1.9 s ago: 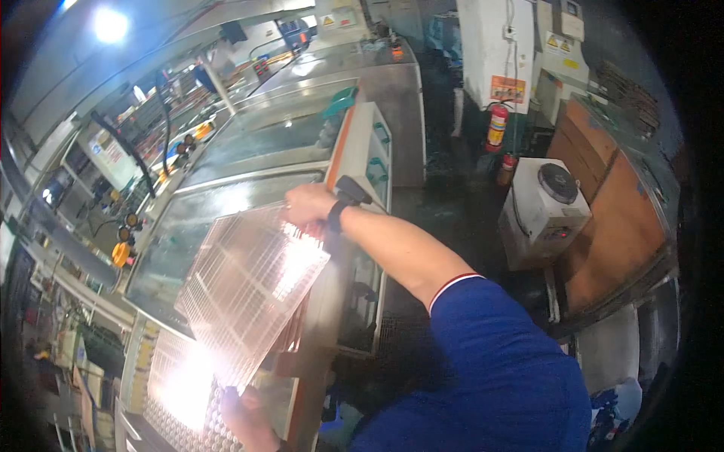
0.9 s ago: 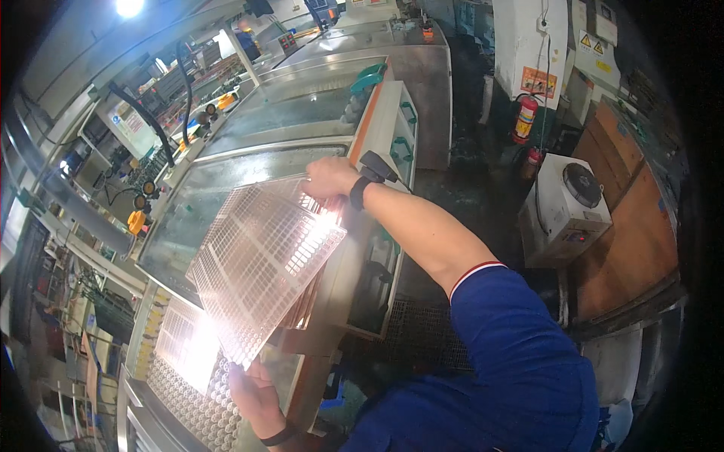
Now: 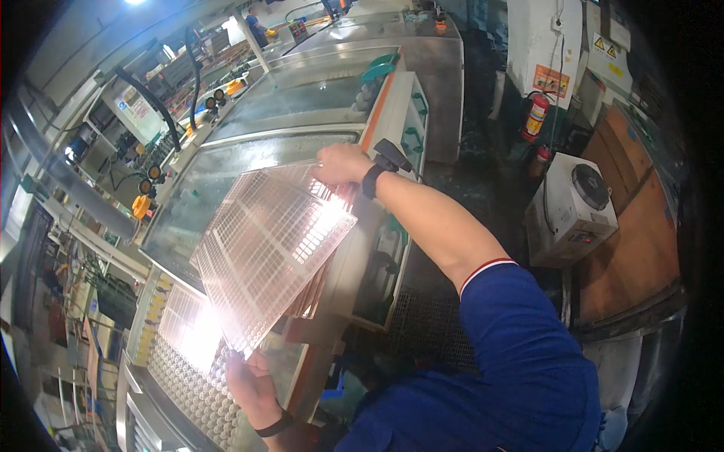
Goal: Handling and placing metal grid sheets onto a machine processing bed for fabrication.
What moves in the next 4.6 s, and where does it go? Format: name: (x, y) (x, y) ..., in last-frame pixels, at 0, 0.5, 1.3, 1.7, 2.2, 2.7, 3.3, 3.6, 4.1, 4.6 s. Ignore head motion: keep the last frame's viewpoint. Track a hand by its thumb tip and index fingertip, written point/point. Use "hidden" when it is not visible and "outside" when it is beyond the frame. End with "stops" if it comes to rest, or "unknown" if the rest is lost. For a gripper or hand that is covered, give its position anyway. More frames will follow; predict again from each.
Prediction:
copper grid sheet: (271, 259) (254, 264) (191, 325) (191, 387) (189, 389) (194, 390) (182, 369) (186, 350) stops
left hand: (234, 353)/(238, 343) (224, 351)/(231, 342) (191, 395)/(188, 385) (202, 441)/(200, 436) (206, 440)/(204, 433) (212, 444)/(212, 440) (236, 393)/(221, 388) (235, 362)/(215, 348) (265, 316)/(258, 292) (253, 329)/(250, 316)
right hand: (317, 171)/(329, 168) (318, 169)/(328, 165) (322, 165)/(332, 163) (324, 161)/(335, 158) (324, 160)/(334, 151) (320, 160)/(331, 154) (327, 159)/(338, 155) (319, 170)/(330, 166) stops

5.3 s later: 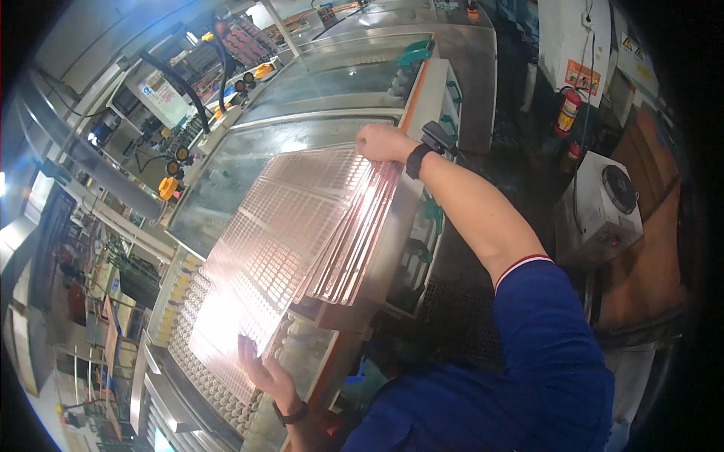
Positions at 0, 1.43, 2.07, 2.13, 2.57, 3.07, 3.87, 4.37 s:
copper grid sheet: (266, 260) (274, 255) (269, 258) (269, 258) (268, 258) (251, 277) (208, 369) (212, 358)
left hand: (260, 356)/(248, 341) (249, 339)/(256, 333) (247, 342)/(246, 336) (244, 343)/(245, 336) (238, 343)/(246, 339) (251, 343)/(246, 335) (206, 423)/(205, 418) (241, 379)/(229, 383)
right hand: (363, 148)/(364, 148) (357, 153)/(365, 148) (356, 151)/(365, 147) (357, 151)/(365, 148) (357, 149)/(366, 147) (365, 145)/(374, 145) (365, 139)/(370, 131) (373, 138)/(377, 129)

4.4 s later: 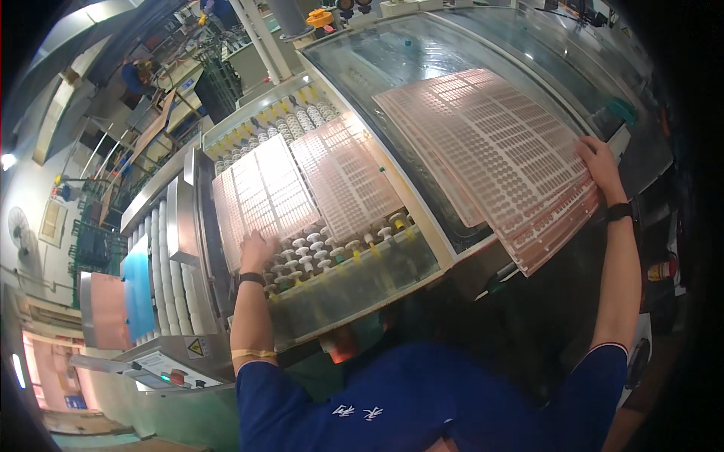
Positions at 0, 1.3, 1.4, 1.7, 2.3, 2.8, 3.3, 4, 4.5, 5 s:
copper grid sheet: (264, 201) (622, 268) stops
copper grid sheet: (486, 141) (486, 141) (478, 136) (487, 132) (441, 145) (438, 141) (447, 145) (469, 158) (472, 159) (465, 156)
left hand: (277, 240)/(259, 235) (467, 236)/(485, 206) (458, 227)/(471, 210) (444, 205)/(444, 184) (367, 235)/(369, 222) (357, 227)/(348, 205) (367, 229)/(368, 212) (376, 236)/(381, 226) (375, 237)/(378, 221) (357, 228)/(367, 221)
right hand: (580, 144)/(582, 139) (568, 147)/(565, 140) (562, 141)/(559, 135) (566, 127)/(564, 143) (558, 146)/(552, 150) (564, 142)/(565, 143) stops

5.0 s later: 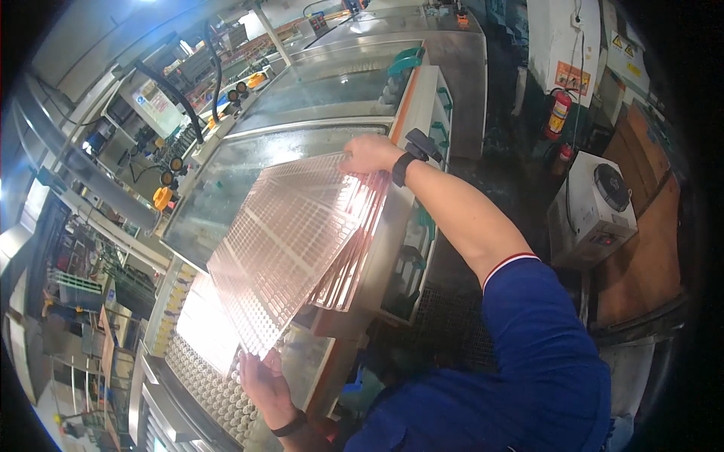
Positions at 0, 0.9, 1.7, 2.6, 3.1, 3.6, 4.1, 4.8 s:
copper grid sheet: (278, 255) (279, 264) (213, 320) (219, 383) (220, 368) (220, 336) stops
copper grid sheet: hidden (290, 229) (290, 229) (290, 229) (290, 229) (290, 229) (279, 236) (265, 267)
left hand: (246, 356)/(250, 347) (240, 347)/(245, 337) (203, 395)/(200, 386) (219, 438)/(217, 433) (224, 404)/(212, 404) (273, 329)/(254, 308) (290, 314)/(286, 294) (261, 365)/(243, 345)
right hand: (343, 168)/(355, 160) (343, 168)/(356, 157) (348, 165)/(359, 156) (353, 154)/(358, 138) (359, 153)/(367, 142) (348, 164)/(358, 156) (335, 165)/(350, 157) (340, 167)/(353, 160)

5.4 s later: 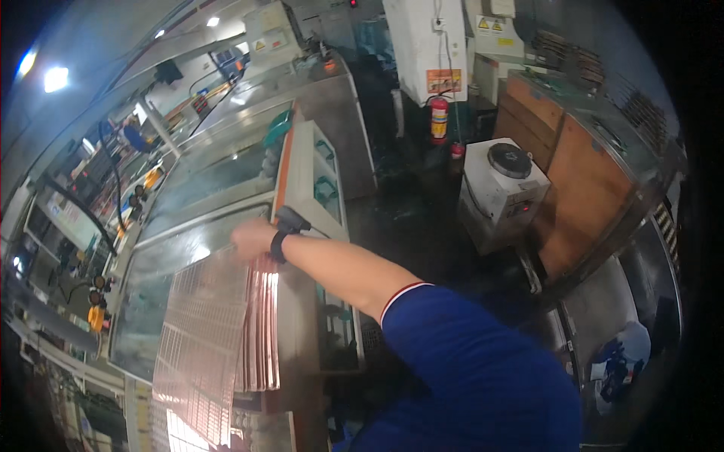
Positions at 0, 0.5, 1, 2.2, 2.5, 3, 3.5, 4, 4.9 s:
copper grid sheet: (201, 345) (215, 337) (215, 338) (213, 342) (208, 346) (204, 354) (199, 367) outside outside
left hand: (226, 444)/(223, 444) (225, 431)/(228, 435) (221, 436)/(231, 439) (224, 433)/(221, 423) (222, 428)/(221, 419) (217, 436)/(214, 426) (217, 440)/(209, 432) outside outside
right hand: (237, 257)/(246, 248) (241, 253)/(248, 240) (241, 252)/(248, 241) (245, 241)/(252, 232) (248, 240)/(253, 226) (247, 239)/(252, 226) (248, 237)/(251, 221) (251, 233)/(255, 218) (253, 230)/(257, 215)

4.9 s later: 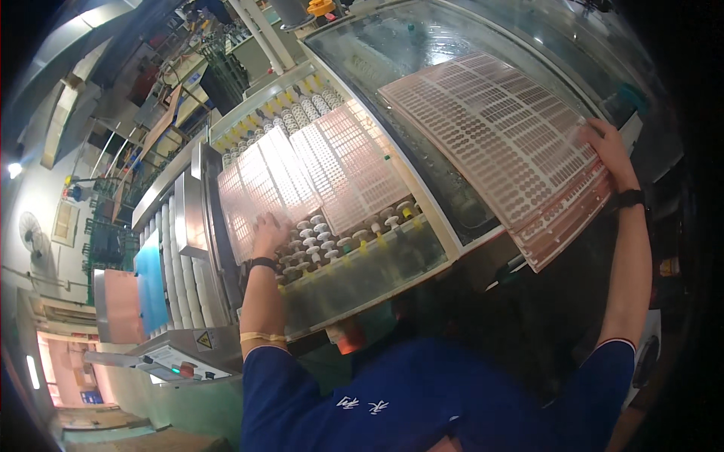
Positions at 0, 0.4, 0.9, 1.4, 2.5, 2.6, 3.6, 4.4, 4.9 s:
copper grid sheet: (266, 192) (263, 183) (263, 179) (437, 179) hidden hidden hidden hidden hidden
left hand: (289, 224)/(268, 214) (282, 213)/(263, 204) (288, 209)/(270, 198) (459, 305)/(452, 265) (648, 115)/(645, 104) (642, 105)/(639, 95) (648, 141)/(645, 132) (671, 159)/(664, 156) (672, 156)/(666, 154)
right hand: (584, 127)/(588, 120) (586, 129)/(587, 121) (589, 133)/(591, 126) (629, 163)/(624, 151) unknown

